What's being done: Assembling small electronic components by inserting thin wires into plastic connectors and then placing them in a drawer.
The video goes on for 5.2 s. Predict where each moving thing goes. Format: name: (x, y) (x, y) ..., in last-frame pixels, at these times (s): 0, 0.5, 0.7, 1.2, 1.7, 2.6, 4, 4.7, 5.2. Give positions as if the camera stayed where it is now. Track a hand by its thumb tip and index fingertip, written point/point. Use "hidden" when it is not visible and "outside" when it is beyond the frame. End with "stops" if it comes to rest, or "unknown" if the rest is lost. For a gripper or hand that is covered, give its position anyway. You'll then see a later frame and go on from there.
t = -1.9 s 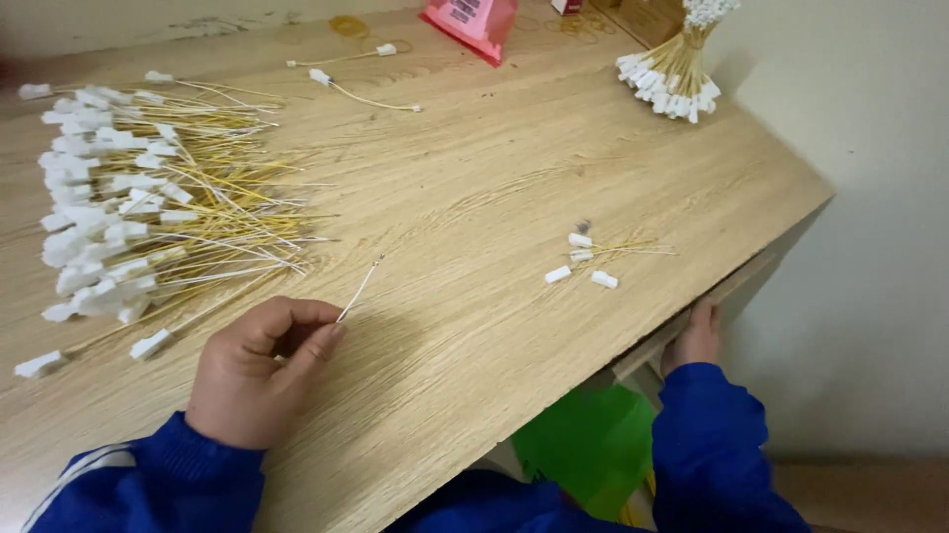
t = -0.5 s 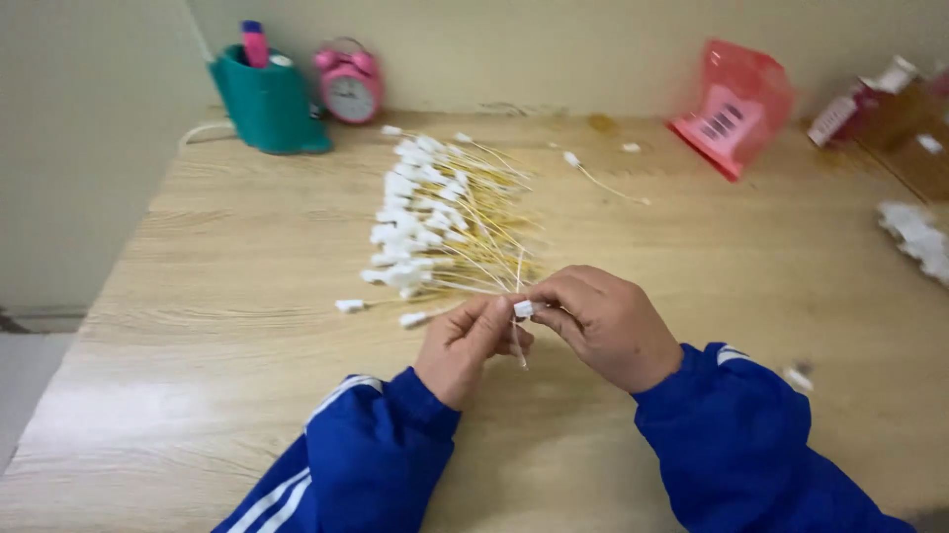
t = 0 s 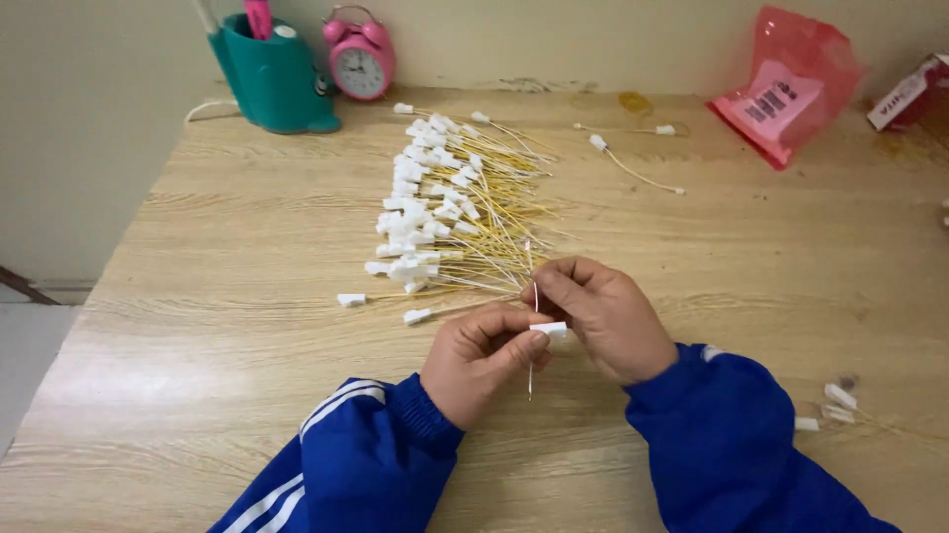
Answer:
thin white wire: (535, 303) (568, 305) (559, 281) (557, 299) (575, 307) (577, 310) (552, 307) (548, 308) (554, 314)
white plastic connector: (549, 330) (538, 323) (519, 296) (509, 295) (512, 298) (522, 305) (511, 301) (463, 290) (468, 294)
left hand: (546, 336)/(548, 320) (531, 328)/(534, 312) (506, 301)/(516, 293) (494, 292)/(516, 292) (499, 296)/(517, 295) (510, 303)/(519, 306) (502, 299)/(509, 303) (467, 289)/(465, 288) (473, 294)/(474, 291)
right hand: (542, 269)/(534, 271) (562, 263)/(561, 261) (561, 275)/(559, 272) (549, 293)/(544, 303) (550, 305)/(548, 308) (558, 307)/(556, 315) (539, 303)/(540, 309) (892, 436)/(889, 425) (834, 431)/(836, 428)

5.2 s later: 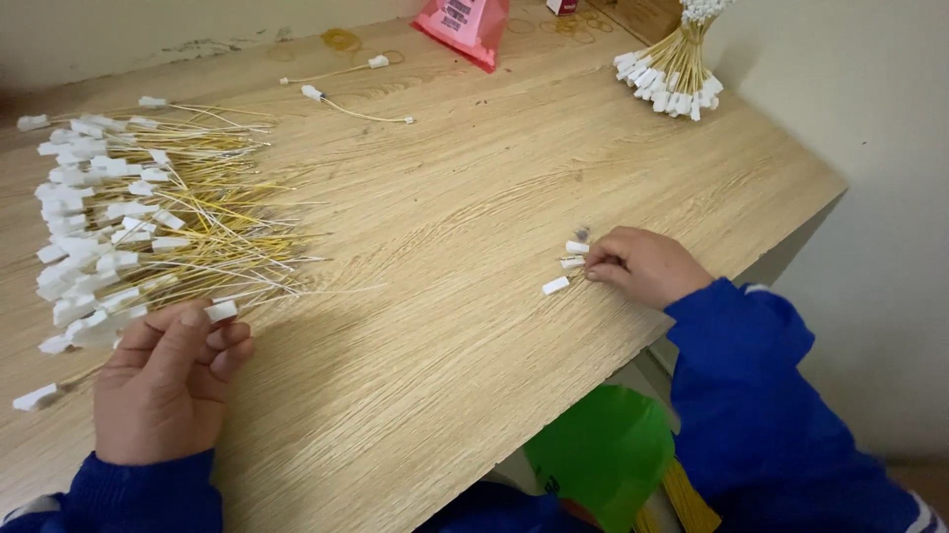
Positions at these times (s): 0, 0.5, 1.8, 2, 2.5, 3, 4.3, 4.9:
thin white wire: (311, 292) (328, 296) (288, 292) (290, 292) (291, 294) (290, 293) hidden hidden
white plastic connector: (221, 311) (244, 312) (241, 301) (238, 301) (237, 301) (241, 302) (37, 321) hidden
thin yellow wire: (605, 264) (581, 233) (279, 282) (275, 283) (273, 282) (277, 283) hidden hidden
left hand: (198, 315)/(197, 311) (218, 316)/(218, 310) (211, 303)/(229, 292) (213, 303)/(230, 291) (210, 303)/(229, 290) (213, 302)/(234, 292) (77, 304)/(48, 291) (113, 321)/(83, 296)
right hand: (588, 275)/(589, 272) (577, 224)/(574, 232) (278, 277)/(291, 287) (276, 274)/(291, 286) (277, 273)/(287, 279) (279, 275)/(283, 280) (405, 240)/(392, 212) (633, 277)/(631, 249)

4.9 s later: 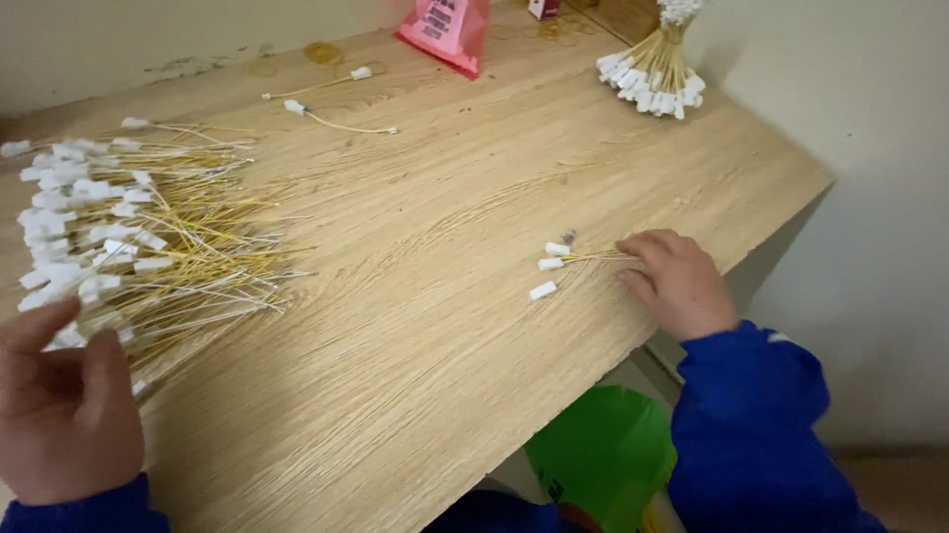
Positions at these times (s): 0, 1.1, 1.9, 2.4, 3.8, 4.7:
small bunch of wires with white connectors: (572, 258) (566, 255) (567, 258) (570, 252) (551, 253) (543, 259)
left hand: (103, 333)/(72, 309) (148, 341)/(148, 311) (156, 341)/(155, 313) (156, 343)/(158, 317) (164, 341)/(168, 315) (171, 341)/(174, 318)
right hand: (621, 273)/(619, 246) (602, 251)/(602, 250) (586, 261)/(600, 269) (593, 253)/(600, 261) (575, 258)/(574, 256) (560, 261)/(562, 267)

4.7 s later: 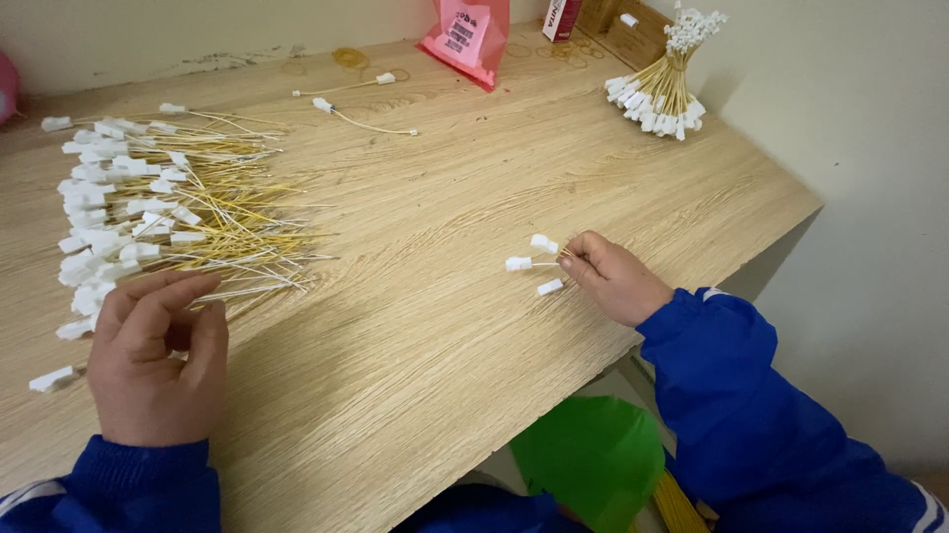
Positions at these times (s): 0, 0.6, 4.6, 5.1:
small bunch of wires with white connectors: (550, 258) (543, 268) (739, 314) (719, 310)
right hand: (566, 261)/(567, 268) (544, 297)/(543, 280) (745, 300)/(722, 303) (724, 298)/(701, 297)

